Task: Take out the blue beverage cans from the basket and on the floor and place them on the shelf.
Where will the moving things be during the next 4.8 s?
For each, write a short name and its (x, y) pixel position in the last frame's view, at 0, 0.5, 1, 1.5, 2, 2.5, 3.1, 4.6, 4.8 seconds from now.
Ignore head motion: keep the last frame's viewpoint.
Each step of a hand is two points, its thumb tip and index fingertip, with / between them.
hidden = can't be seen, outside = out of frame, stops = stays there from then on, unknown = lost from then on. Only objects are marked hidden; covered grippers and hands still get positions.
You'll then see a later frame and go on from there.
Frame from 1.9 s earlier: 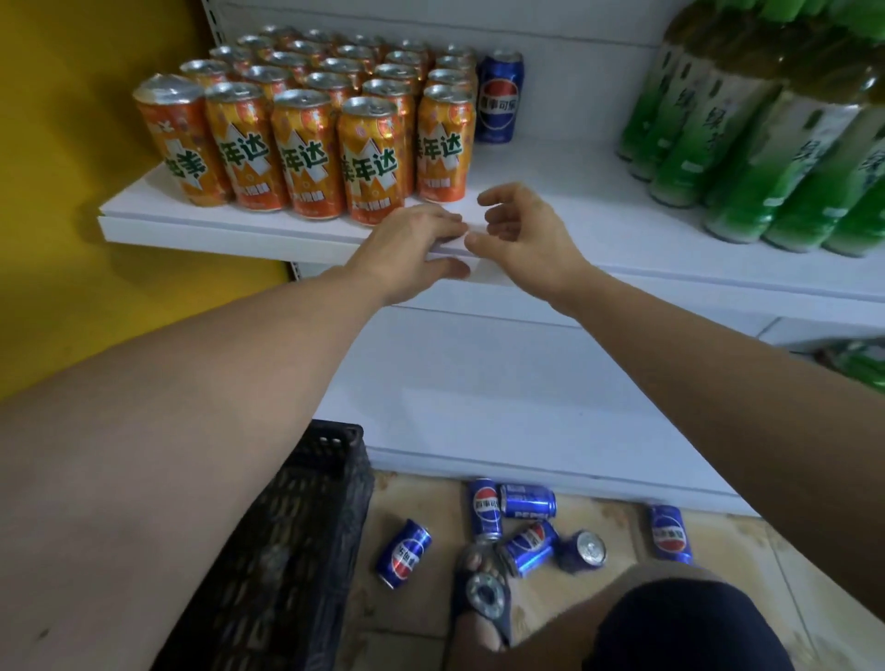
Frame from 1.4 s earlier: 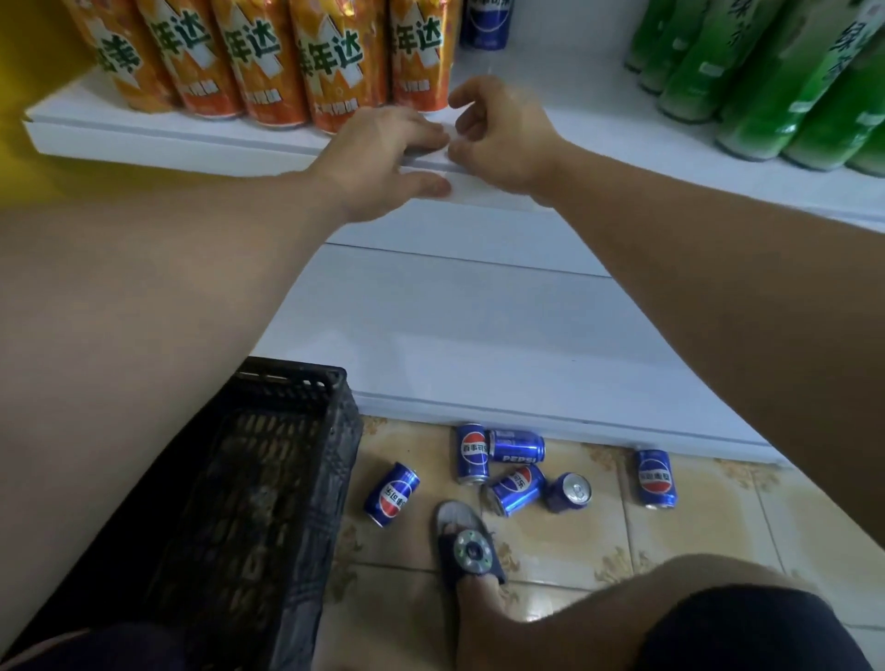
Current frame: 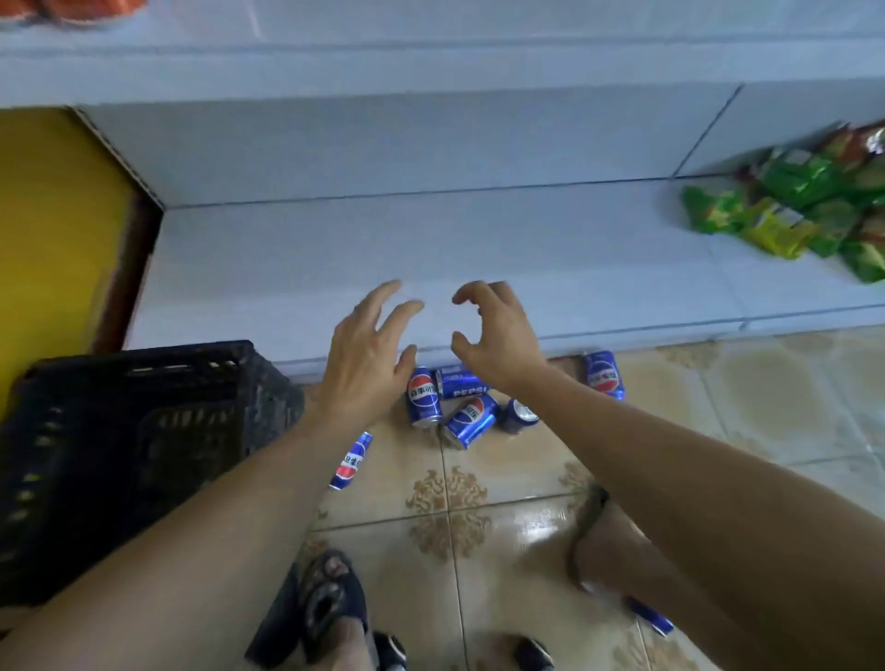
blue Pepsi can: (351, 461) (360, 443) (365, 423) (446, 337) (467, 218) (412, 60) outside outside outside
blue Pepsi can: (519, 415) (516, 408) (523, 403) (568, 328) (656, 165) outside outside outside outside
left hand: (410, 348)/(415, 304) (379, 470)/(366, 415) (368, 442)/(373, 407) (468, 330)/(449, 300) (467, 186)/(490, 182) (368, 8)/(446, 18) outside outside outside
right hand: (456, 336)/(456, 304) (511, 428)/(511, 390) (517, 411)/(519, 387) (556, 330)/(586, 278) (675, 151)/(616, 167) outside outside outside outside

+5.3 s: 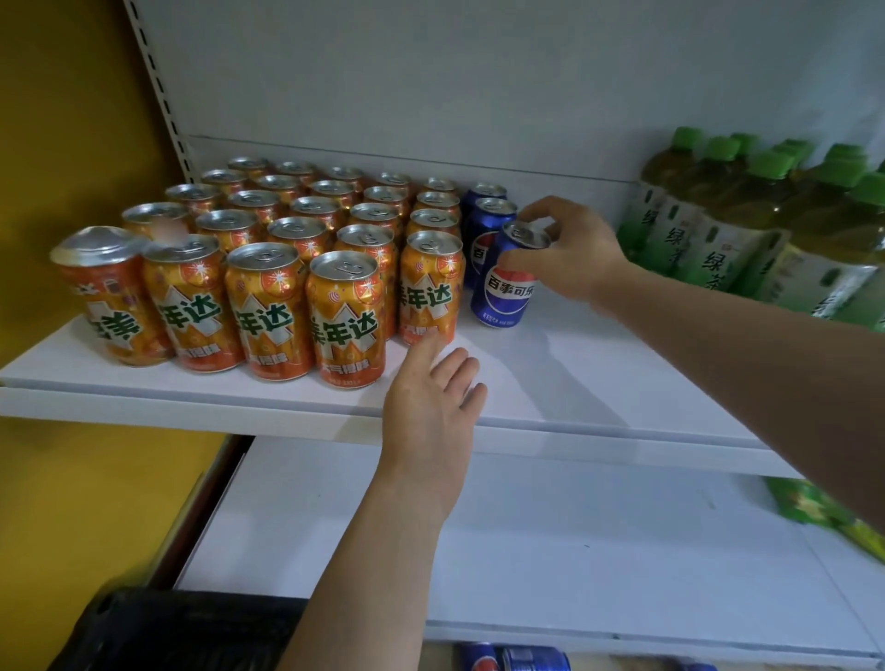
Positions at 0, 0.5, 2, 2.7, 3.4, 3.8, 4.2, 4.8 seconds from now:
blue Pepsi can: (509, 275) (498, 269) (488, 247) stops
blue Pepsi can: (480, 659) (480, 659) (480, 659) (480, 659) outside outside outside (578, 602)
left hand: (440, 331)/(454, 330) (507, 376)/(522, 343) (550, 415)/(556, 396) (673, 648)/(688, 611) outside outside/(461, 666) outside outside/(662, 643)
right hand: (501, 254)/(516, 221) (484, 249)/(507, 214) (515, 281)/(539, 266) outside/(759, 640) outside outside outside outside

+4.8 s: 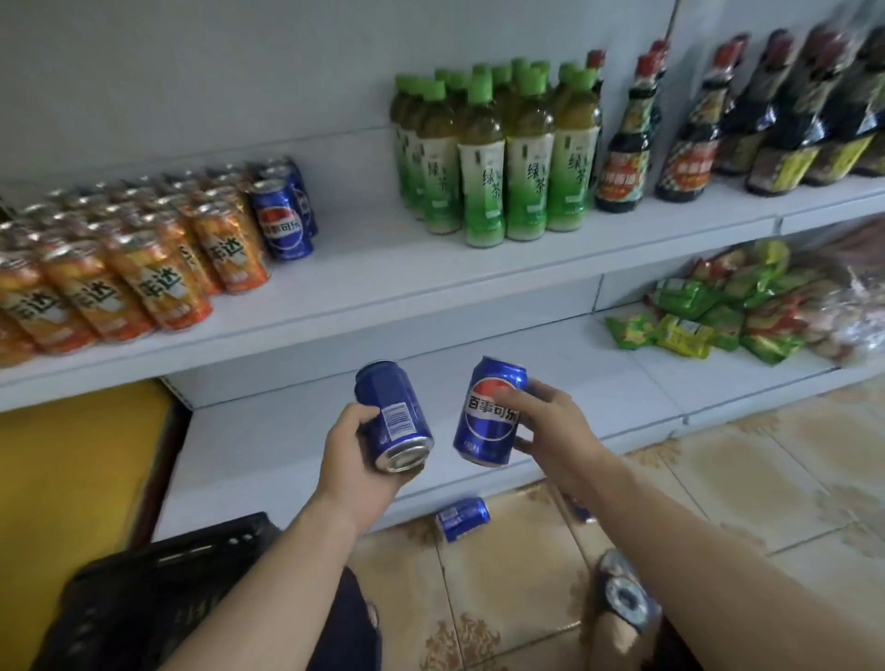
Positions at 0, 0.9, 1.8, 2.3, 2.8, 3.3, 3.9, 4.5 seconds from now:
blue Pepsi can: (393, 416) (256, 367) (260, 364) (289, 357) (293, 337) (324, 233) (325, 197) (322, 179)
blue Pepsi can: (489, 411) (291, 234) (284, 239) stops
left hand: (390, 408)/(408, 403) (226, 344)/(279, 332) (232, 359)/(267, 342) (284, 348)/(284, 329) (268, 344)/(279, 323) (269, 280)/(283, 279) (282, 299)/(278, 290) (282, 297)/(275, 287)
right hand: (489, 397)/(488, 388) (268, 232)/(296, 203) (275, 234)/(305, 197) (285, 397)/(304, 323) (289, 369)/(290, 311) (312, 270)/(332, 218) (308, 224)/(331, 188) (309, 201)/(333, 176)

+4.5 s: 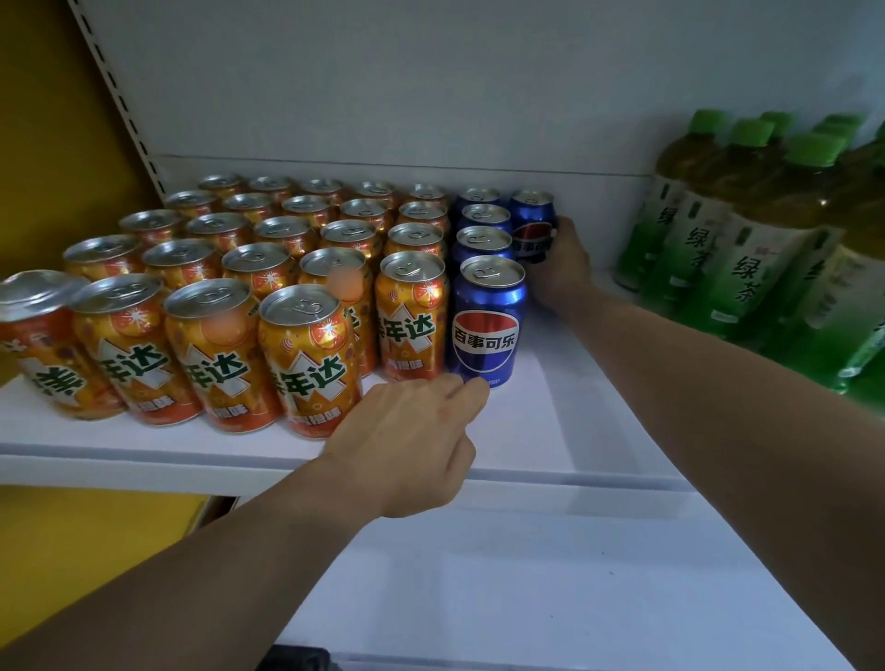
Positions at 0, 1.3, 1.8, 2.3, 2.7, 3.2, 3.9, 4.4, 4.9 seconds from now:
blue Pepsi can: outside outside outside outside outside outside outside (525, 610) (483, 496)
blue Pepsi can: outside outside outside outside outside outside outside (737, 593) (584, 342)
left hand: (469, 423)/(471, 412) outside/(579, 594) outside outside outside outside outside/(708, 610) (588, 628)/(508, 497) (535, 508)/(453, 394)
right hand: (504, 254)/(540, 226) outside/(720, 637) outside outside outside outside outside (809, 658)/(772, 515) (594, 341)/(565, 273)

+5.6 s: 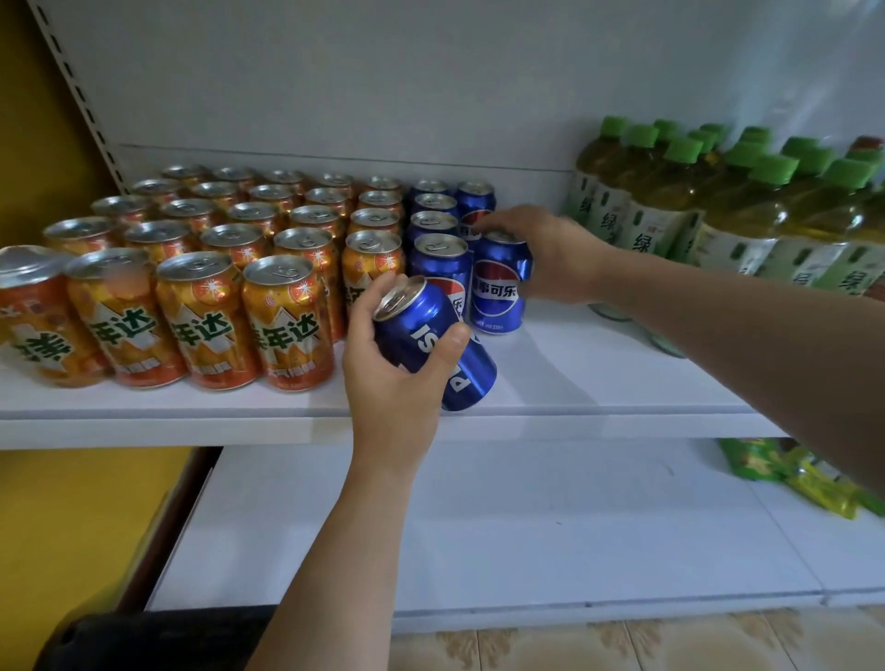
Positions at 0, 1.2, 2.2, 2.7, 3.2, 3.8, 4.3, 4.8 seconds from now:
blue Pepsi can: (434, 343) (432, 319) (456, 322) (529, 332) (515, 300) (491, 263) (482, 255) (482, 255)
blue Pepsi can: (499, 281) (480, 238) (488, 218) stops
left hand: (464, 326)/(400, 273) (472, 338)/(403, 264) (494, 339)/(427, 273) (496, 323)/(470, 290) (464, 338)/(469, 316) (445, 369)/(461, 361) (563, 417)/(583, 409) outside
right hand: (502, 292)/(477, 226) (474, 263)/(471, 197) (498, 299)/(501, 250) (550, 393)/(557, 308) (487, 331)/(522, 269) (460, 284)/(504, 237) (563, 384)/(602, 315) outside

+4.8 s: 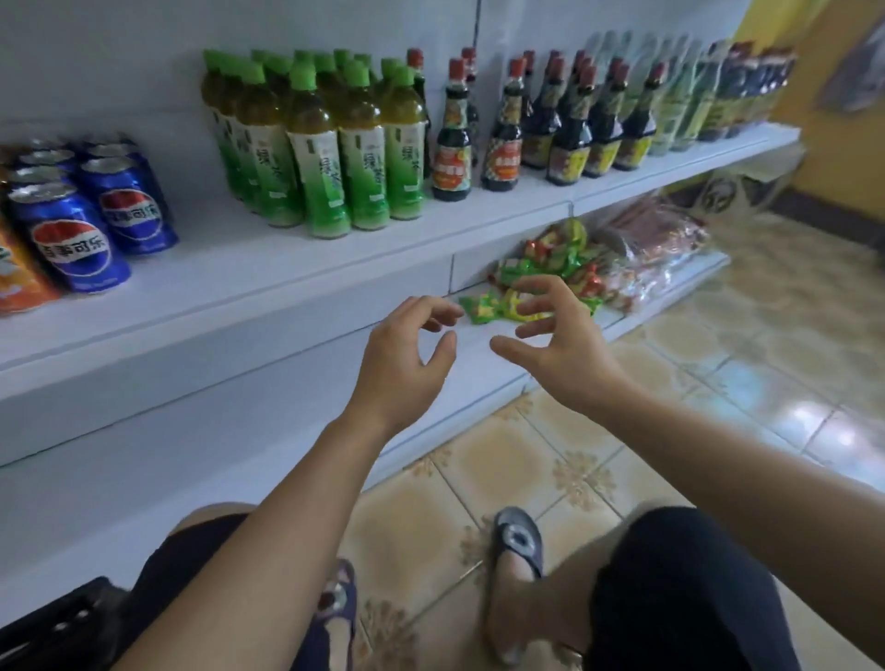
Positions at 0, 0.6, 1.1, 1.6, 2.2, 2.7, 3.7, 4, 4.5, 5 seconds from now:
blue Pepsi can: hidden (582, 621) (582, 621) (581, 598) (574, 421) (349, 244) (119, 205) (132, 214) stops
left hand: (451, 335)/(461, 319) (580, 454)/(592, 445) (593, 543)/(602, 529) (551, 560)/(560, 547) (571, 462)/(561, 409) (372, 302)/(345, 225) (101, 195)/(58, 186) (125, 221)/(83, 184) (80, 273)/(74, 259) (95, 274)/(92, 262)
right hand: (492, 335)/(515, 286) (610, 489)/(630, 469) (602, 574)/(623, 573) (572, 599)/(595, 579) (552, 421)/(588, 393) (317, 260)/(373, 196) (125, 267)/(151, 198) (119, 267)/(147, 211) (113, 263)/(155, 201) (131, 260)/(164, 210)

